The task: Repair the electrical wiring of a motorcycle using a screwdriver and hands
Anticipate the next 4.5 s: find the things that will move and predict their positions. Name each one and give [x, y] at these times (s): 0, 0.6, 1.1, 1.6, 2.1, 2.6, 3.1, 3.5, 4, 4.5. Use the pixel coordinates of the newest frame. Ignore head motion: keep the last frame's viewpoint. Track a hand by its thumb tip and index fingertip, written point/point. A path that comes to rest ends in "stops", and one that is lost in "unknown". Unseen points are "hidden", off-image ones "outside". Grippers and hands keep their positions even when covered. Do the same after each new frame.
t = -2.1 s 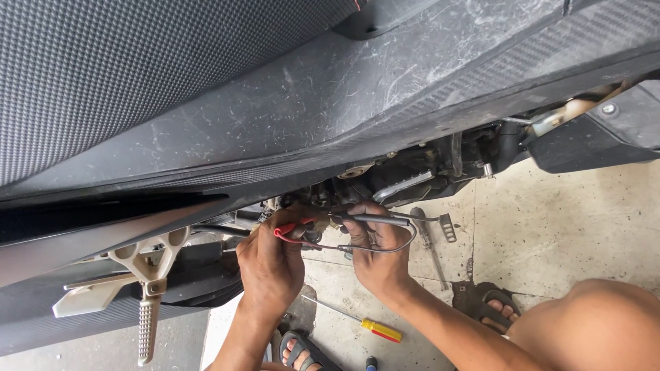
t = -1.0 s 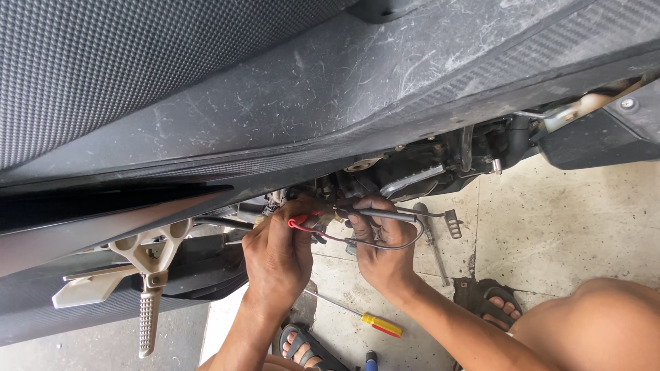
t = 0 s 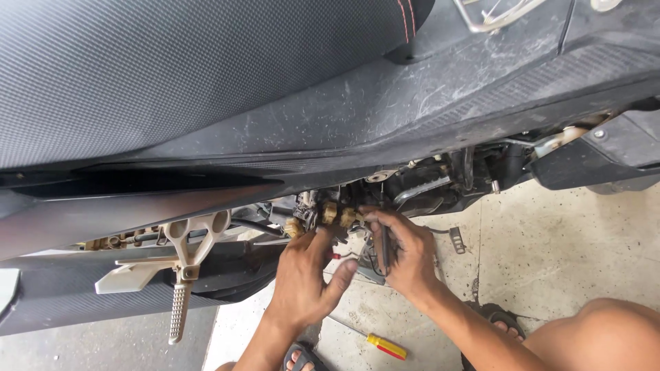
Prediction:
red multimeter probe: [334, 256] [345, 247] [332, 250] [317, 254] [316, 252] stops
black multimeter probe: [379, 245] [370, 243] [333, 220] [330, 219] [319, 213] [322, 210] [322, 213] [322, 215] [319, 221] [321, 216]
left hand: [353, 259]/[335, 254] [342, 235]/[331, 206] [342, 243]/[310, 214] [332, 242]/[308, 213] [337, 244]/[307, 215] [330, 243]/[315, 212] stops
right hand: [376, 227]/[370, 217] [378, 239]/[359, 222] [356, 227]/[351, 227] [345, 226]/[339, 226] [334, 227]/[331, 228] [340, 228]/[338, 224] [341, 226]/[343, 224] [337, 225]/[340, 223] stops

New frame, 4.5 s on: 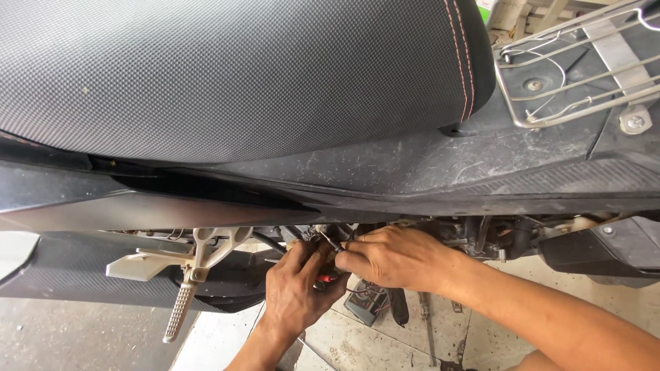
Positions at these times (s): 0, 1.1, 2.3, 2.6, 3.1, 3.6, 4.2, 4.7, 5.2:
red multimeter probe: [324, 278] [323, 277] [322, 234] [317, 241] [307, 260] [309, 254] [302, 261] stops
black multimeter probe: [339, 248] [368, 278] hidden hidden hidden hidden hidden hidden hidden
left hand: [341, 274]/[330, 242] [341, 271]/[331, 237] [354, 235]/[351, 236] [363, 243]/[342, 241] [354, 250]/[351, 256] [355, 245]/[346, 242] [350, 252]/[344, 250] [349, 252]/[343, 251] [347, 257]/[342, 250]
right hand: [349, 262]/[351, 259] [364, 267]/[355, 263] [334, 260]/[357, 255] [335, 260]/[356, 254] [333, 251]/[354, 243] [329, 255]/[349, 250] [330, 255]/[354, 246] [349, 254]/[359, 252] [361, 259]/[358, 260]

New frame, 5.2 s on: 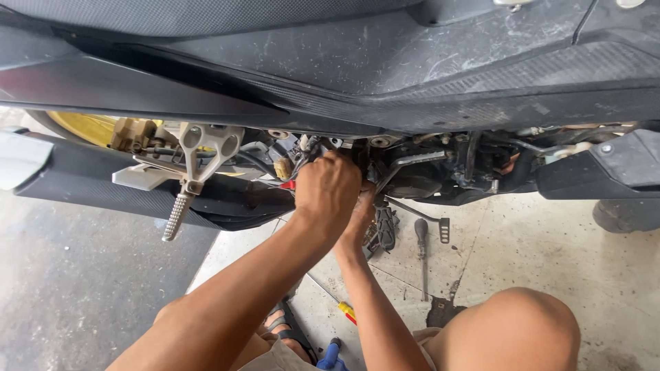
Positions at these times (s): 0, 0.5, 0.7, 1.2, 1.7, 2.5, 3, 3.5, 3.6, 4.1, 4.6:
red multimeter probe: [288, 185] [312, 200] [316, 195] [320, 193] [320, 195] [324, 194] [331, 200] stops
left hand: [335, 183]/[332, 178] [327, 193]/[314, 178] [326, 195]/[322, 174] [333, 189]/[330, 169] [334, 193]/[326, 179] [336, 193]/[327, 178] [339, 190]/[329, 185] [333, 188]/[325, 185] [329, 188]/[325, 186] stops
right hand: [351, 190]/[350, 193] [359, 227]/[343, 193] [350, 216]/[342, 208] [343, 207]/[347, 187] [342, 201]/[343, 193] [343, 199]/[344, 189] [345, 200]/[344, 203] [341, 220]/[354, 205] [341, 225]/[357, 208] [343, 199]/[347, 182] [346, 205]/[352, 197]

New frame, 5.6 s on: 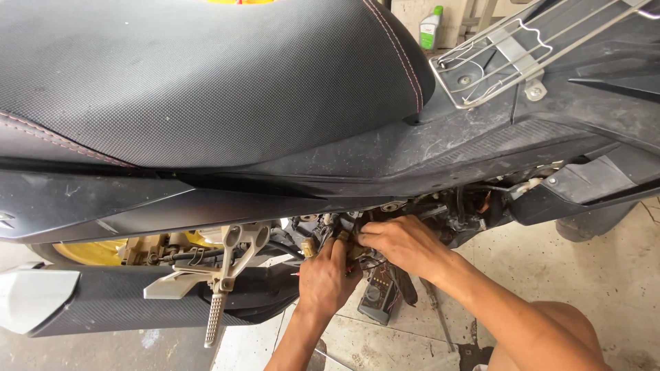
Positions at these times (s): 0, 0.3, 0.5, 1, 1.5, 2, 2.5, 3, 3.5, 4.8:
red multimeter probe: [348, 270] [344, 271] [343, 271] [345, 269] [345, 269] [343, 269] [345, 269] [341, 279] [336, 291] [332, 292]
black multimeter probe: [361, 235] [358, 235] [357, 233] hidden hidden hidden hidden [397, 231] [397, 258] [395, 257]
small yellowish wire connector piece: hidden hidden hidden hidden hidden hidden hidden [368, 238] [362, 266] [358, 268]
left hand: [352, 262]/[340, 254] [349, 263]/[340, 241] [349, 257]/[340, 250] [352, 259]/[342, 248] [351, 258]/[341, 243] [351, 261]/[340, 247] [350, 262]/[342, 249] [353, 261]/[344, 251] [364, 281]/[360, 268] [363, 283]/[358, 270]
right hand: [378, 240]/[359, 236] [375, 238]/[360, 238] [378, 237]/[359, 236] [378, 230]/[357, 233] [379, 234]/[356, 233] [380, 231]/[356, 230] [378, 238]/[352, 232] [375, 241]/[367, 234] [371, 267]/[356, 257] [363, 272]/[352, 260]

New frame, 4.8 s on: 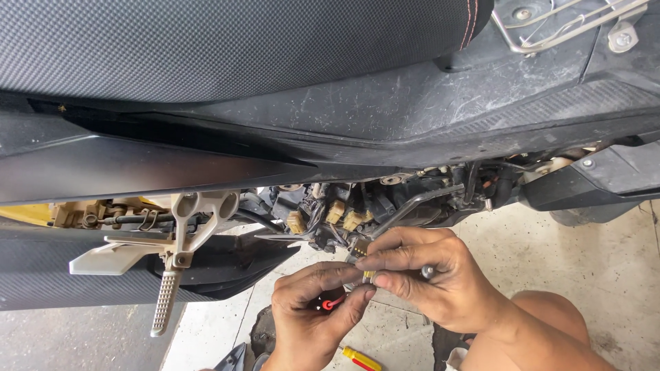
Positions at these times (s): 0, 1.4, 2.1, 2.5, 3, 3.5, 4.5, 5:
red multimeter probe: [328, 305] [321, 284] [325, 284] [323, 281] [324, 280] [320, 280] [316, 277] [315, 277]
black multimeter probe: [426, 272] [410, 290] [414, 277] [405, 291] [405, 282] [405, 275] [406, 266] [405, 265]
small yellowish wire connector piece: [368, 277] [352, 266] [355, 268] [351, 267] stops
left hand: [371, 295]/[365, 278] [349, 283]/[352, 280] [346, 285]/[357, 278] [350, 282]/[355, 280] [348, 284]/[351, 279] [345, 279]/[349, 270] [332, 279]/[350, 268] [333, 274]/[348, 269]
right hand: [376, 286]/[363, 270] [370, 284]/[354, 268] [370, 277]/[357, 267] [371, 282]/[352, 268] [368, 280]/[351, 268] [365, 278]/[349, 265] [364, 273]/[352, 263] [362, 271]/[351, 259]

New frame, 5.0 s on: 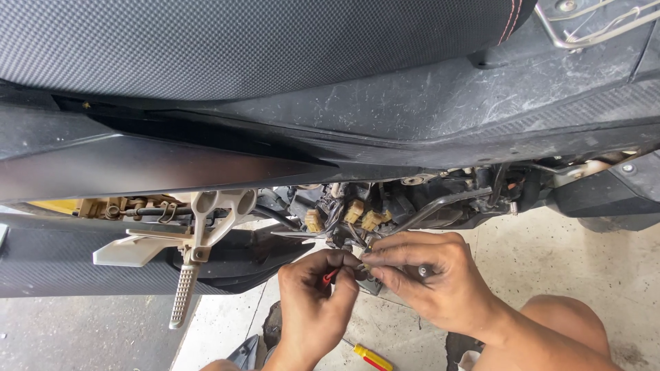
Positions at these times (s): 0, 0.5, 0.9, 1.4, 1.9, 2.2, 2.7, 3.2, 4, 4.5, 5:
red multimeter probe: [328, 278] [317, 271] [319, 274] [320, 274] [323, 272] [323, 272] [326, 271] [327, 272] [327, 266] [327, 266] [330, 261]
black multimeter probe: [423, 271] [419, 270] [424, 262] [420, 280] [416, 273] [419, 265] [417, 267] [412, 274] [416, 259] stops
small yellowish wire connector piece: [363, 268] [359, 264] [358, 260] [361, 263] [358, 264] [359, 262] [358, 264] [358, 261] [360, 254] stops
left hand: [346, 276]/[361, 272] [352, 267]/[355, 256] [349, 270]/[351, 250] [353, 274]/[359, 266] [347, 270]/[358, 263] [349, 272]/[360, 262] [348, 270]/[359, 262] [353, 270]/[357, 264] [355, 268]/[362, 255] [355, 268]/[359, 251] [355, 265]/[359, 247]

